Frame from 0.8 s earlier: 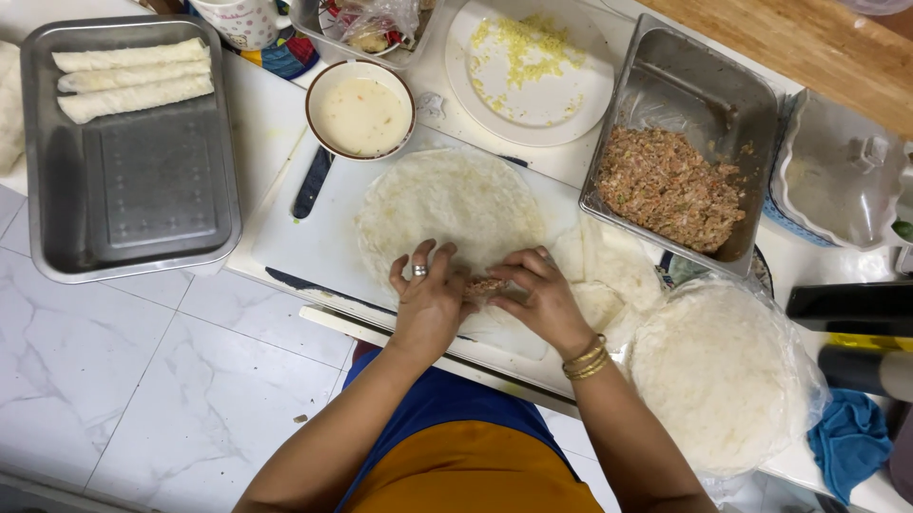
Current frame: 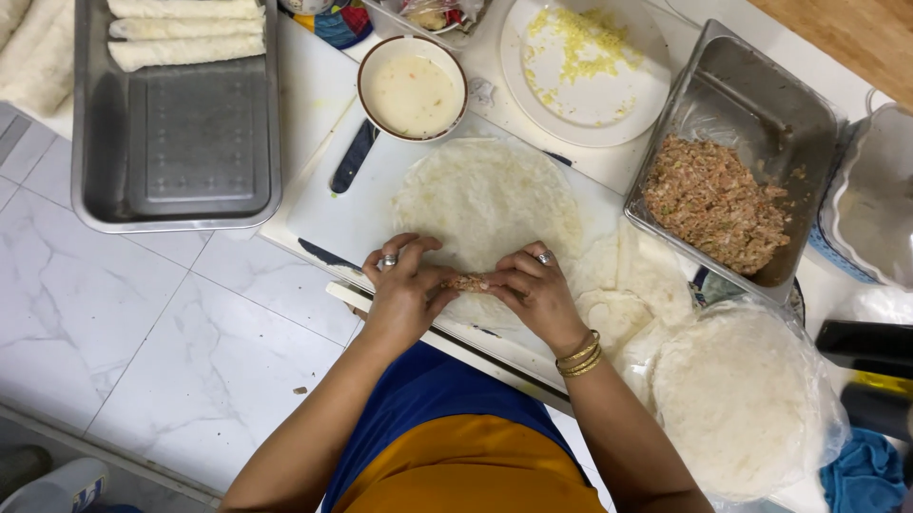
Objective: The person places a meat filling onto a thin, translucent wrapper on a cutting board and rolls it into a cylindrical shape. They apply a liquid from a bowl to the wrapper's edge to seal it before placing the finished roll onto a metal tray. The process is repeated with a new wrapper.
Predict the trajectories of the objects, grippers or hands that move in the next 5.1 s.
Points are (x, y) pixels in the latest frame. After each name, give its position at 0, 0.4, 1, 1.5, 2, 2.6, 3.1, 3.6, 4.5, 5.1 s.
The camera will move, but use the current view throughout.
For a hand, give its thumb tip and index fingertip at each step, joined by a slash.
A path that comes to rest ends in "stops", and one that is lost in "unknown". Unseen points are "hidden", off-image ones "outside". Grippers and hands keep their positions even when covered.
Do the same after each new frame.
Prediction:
log of ground meat filling: (469, 284) (463, 284) (453, 281) (467, 283) (496, 280) (489, 285) (492, 283) (512, 282) (488, 284) (485, 283)
left hand: (457, 291)/(453, 279) (458, 291)/(454, 279) (443, 296)/(438, 272) (449, 293)/(442, 278) (477, 289)/(474, 276) (483, 287)/(475, 280) (468, 292)/(462, 281) (506, 285)/(500, 279) (443, 297)/(439, 273) (468, 288)/(464, 282)
right hand: (485, 285)/(486, 279) (472, 294)/(473, 274) (449, 289)/(451, 273) (487, 272)/(487, 257) (654, 220)/(671, 196) (491, 292)/(491, 277) (517, 287)/(518, 276) (513, 289)/(516, 275) (530, 286)/(535, 271) (502, 285)/(507, 281)

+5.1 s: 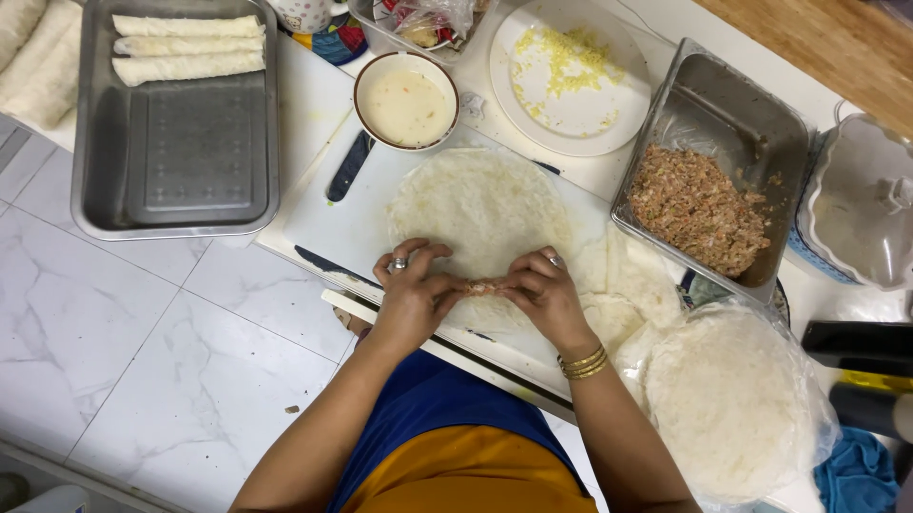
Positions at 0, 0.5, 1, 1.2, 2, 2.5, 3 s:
log of ground meat filling: (481, 288) (465, 292) (452, 291) (453, 290) (487, 288) hidden hidden
left hand: (464, 293)/(460, 288) (448, 304)/(444, 284) (453, 301)/(446, 288) (447, 311)/(441, 278) (443, 314)/(440, 314) (435, 278)/(434, 275) (471, 290)/(478, 279)
right hand: (497, 290)/(502, 286) (480, 307)/(484, 280) (457, 298)/(459, 288) (461, 300)/(463, 288) (530, 318)/(539, 298) (532, 275)/(539, 262) (538, 261)/(535, 260)

